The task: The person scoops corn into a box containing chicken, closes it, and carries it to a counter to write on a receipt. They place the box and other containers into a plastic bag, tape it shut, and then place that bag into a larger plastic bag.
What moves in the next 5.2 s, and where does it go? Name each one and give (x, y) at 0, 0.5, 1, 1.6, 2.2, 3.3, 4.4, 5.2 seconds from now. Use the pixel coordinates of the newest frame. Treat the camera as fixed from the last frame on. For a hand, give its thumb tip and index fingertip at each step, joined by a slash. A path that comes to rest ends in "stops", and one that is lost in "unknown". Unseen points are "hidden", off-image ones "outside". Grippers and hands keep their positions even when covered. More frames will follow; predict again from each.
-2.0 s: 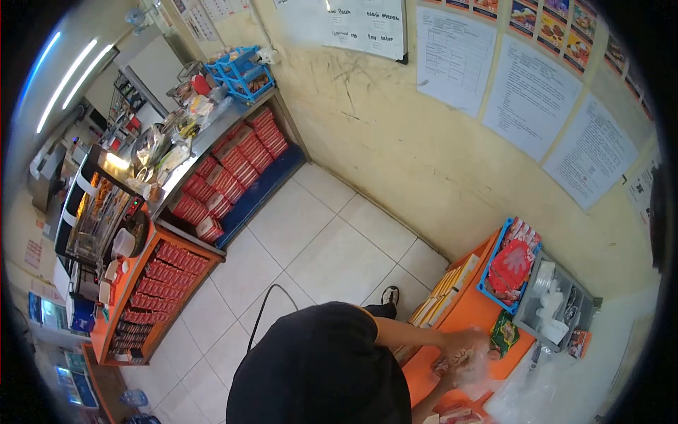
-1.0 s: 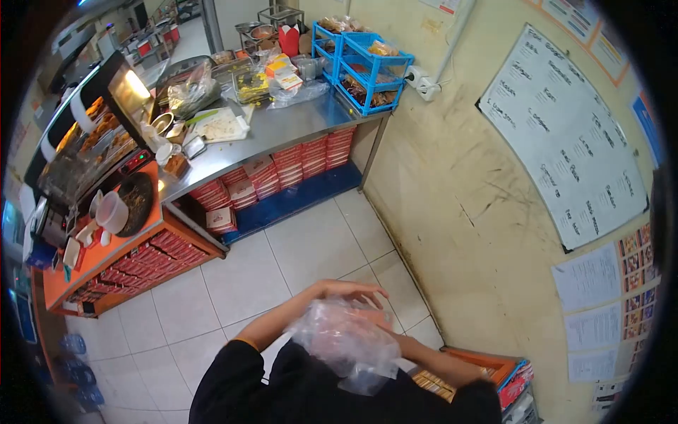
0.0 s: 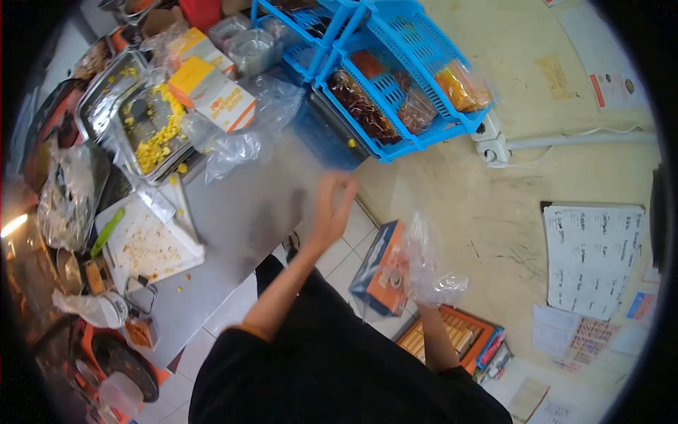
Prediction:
orange and blue food box in clear plastic bag: (394, 267) (357, 341) (357, 398) (391, 412) (432, 419) (455, 393) (456, 383) (455, 386)
left hand: (353, 186)/(352, 183) (409, 112)/(412, 95) (396, 421)/(387, 422) (418, 403)/(409, 407) outside (457, 394)/(459, 392) (464, 392)/(462, 391) (464, 393)/(464, 393)
right hand: (406, 264)/(409, 250) (372, 339)/(377, 332) (356, 413)/(355, 403) (404, 422)/(401, 419) outside (484, 359)/(484, 358) (462, 393)/(462, 394) (461, 394)/(460, 394)

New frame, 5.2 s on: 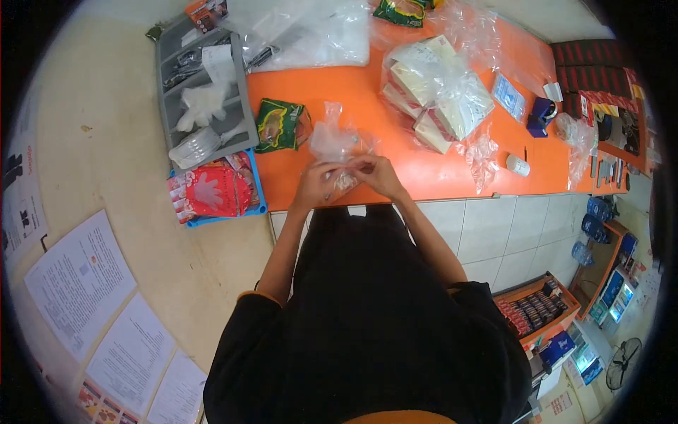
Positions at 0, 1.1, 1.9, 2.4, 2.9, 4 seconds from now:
white paper receipt: (517, 165) (517, 165) (517, 165) (524, 173) (499, 156) (498, 145)
left hand: (340, 172)/(342, 164) (344, 174)/(344, 167) (396, 186)/(390, 186) (515, 192)/(511, 189) (359, 205)/(342, 199) (343, 173)/(334, 154)
right hand: (351, 173)/(349, 167) (353, 173)/(353, 170) (523, 170)/(535, 174) (537, 174)/(541, 163) (487, 162)/(494, 153) (370, 183)/(355, 177)

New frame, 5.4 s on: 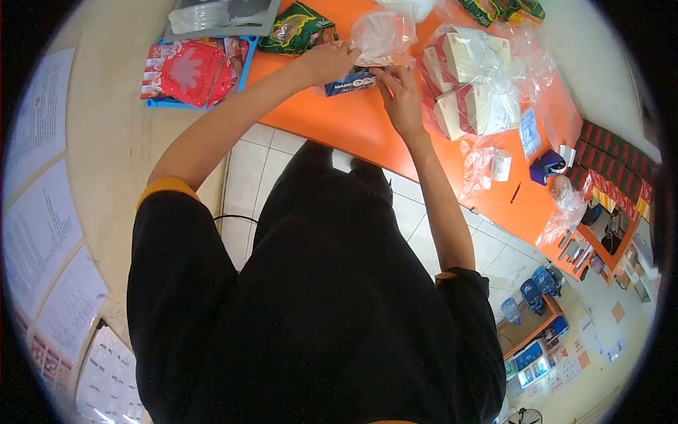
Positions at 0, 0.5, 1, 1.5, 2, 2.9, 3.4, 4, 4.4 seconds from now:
orange and blue food box in clear plastic bag: (366, 61) (363, 56) (370, 58) (363, 59) (365, 57) (358, 53) (366, 60) (401, 105) (401, 105)
white paper receipt: (501, 165) (501, 165) (501, 165) (501, 165) (501, 165) (501, 165) (501, 165) (533, 177) (538, 175)
left hand: (349, 69)/(350, 51) (351, 52)/(350, 43) (344, 61)/(350, 43) (346, 52)/(351, 42) (349, 51)/(351, 44) (341, 51)/(338, 49) (343, 84)/(354, 77) (515, 214)/(513, 193) (547, 170)/(552, 156)
right hand: (380, 84)/(375, 71) (378, 86)/(371, 76) (368, 97)/(373, 87) (368, 86)/(374, 82) (374, 92)/(362, 74) (381, 93)/(370, 77) (375, 105)/(377, 91) (526, 185)/(528, 179) (518, 205)/(523, 200)

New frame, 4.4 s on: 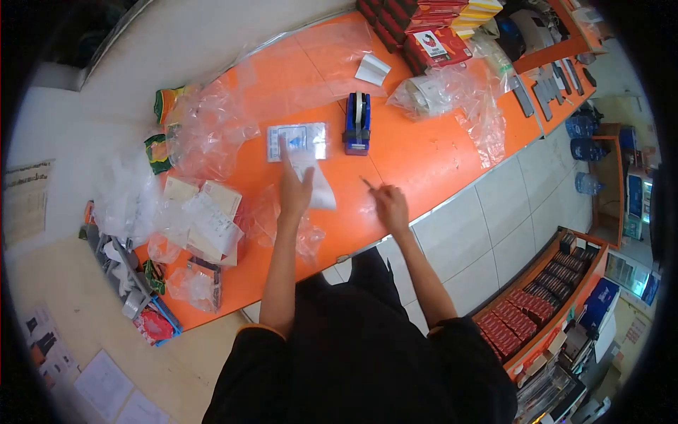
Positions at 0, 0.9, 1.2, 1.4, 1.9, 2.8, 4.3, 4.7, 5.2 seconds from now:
orange and blue food box in clear plastic bag: (196, 285) (196, 285) (196, 285) (196, 285) (196, 285) (202, 281) (104, 38) hidden hidden
white paper receipt: (314, 180) (341, 156) (330, 147) (333, 172) (411, 230) (205, 299) (95, 44) hidden hidden
thin black pen: (370, 185) (447, 137) stops
left hand: (310, 165)/(298, 146) (359, 157)/(350, 142) (342, 151)/(341, 135) (333, 171)/(340, 157) (411, 222)/(415, 217) (190, 291)/(190, 287) (240, 153)/(239, 147) (305, 257)/(295, 262) (348, 273)/(344, 259)
right hand: (377, 198)/(374, 188) (372, 213)/(372, 209) (398, 190)/(398, 189) (401, 210)/(400, 208) (428, 233)/(428, 233) (214, 304)/(218, 298) outside (266, 196)/(262, 188) (344, 285)/(347, 274)

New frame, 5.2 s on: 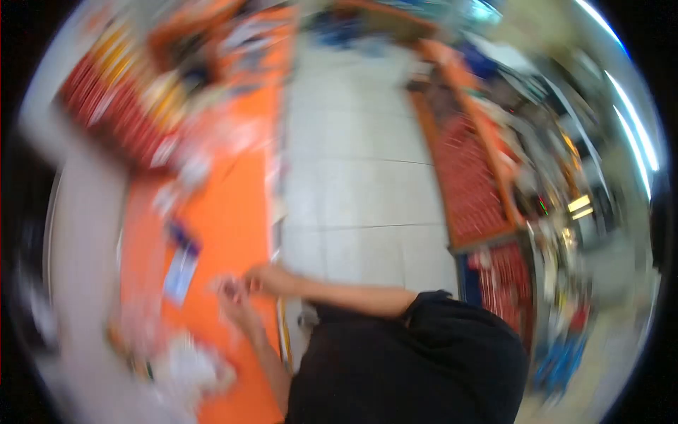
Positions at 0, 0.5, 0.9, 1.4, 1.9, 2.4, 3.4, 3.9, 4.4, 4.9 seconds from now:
left hand: (238, 282)/(232, 280) (465, 245)/(458, 245) (525, 242)/(525, 238) (553, 240)/(553, 241) (555, 206)/(555, 204) (540, 149)/(541, 148) (533, 131)/(534, 132) stops
right hand: (250, 291)/(246, 285) (463, 257)/(460, 249) (512, 240)/(511, 232) (547, 248)/(545, 244) (559, 213)/(556, 207) (541, 149)/(541, 148) (540, 144)/(537, 140) (543, 139)/(541, 141) (539, 145)/(534, 142) (536, 142)/(529, 142)

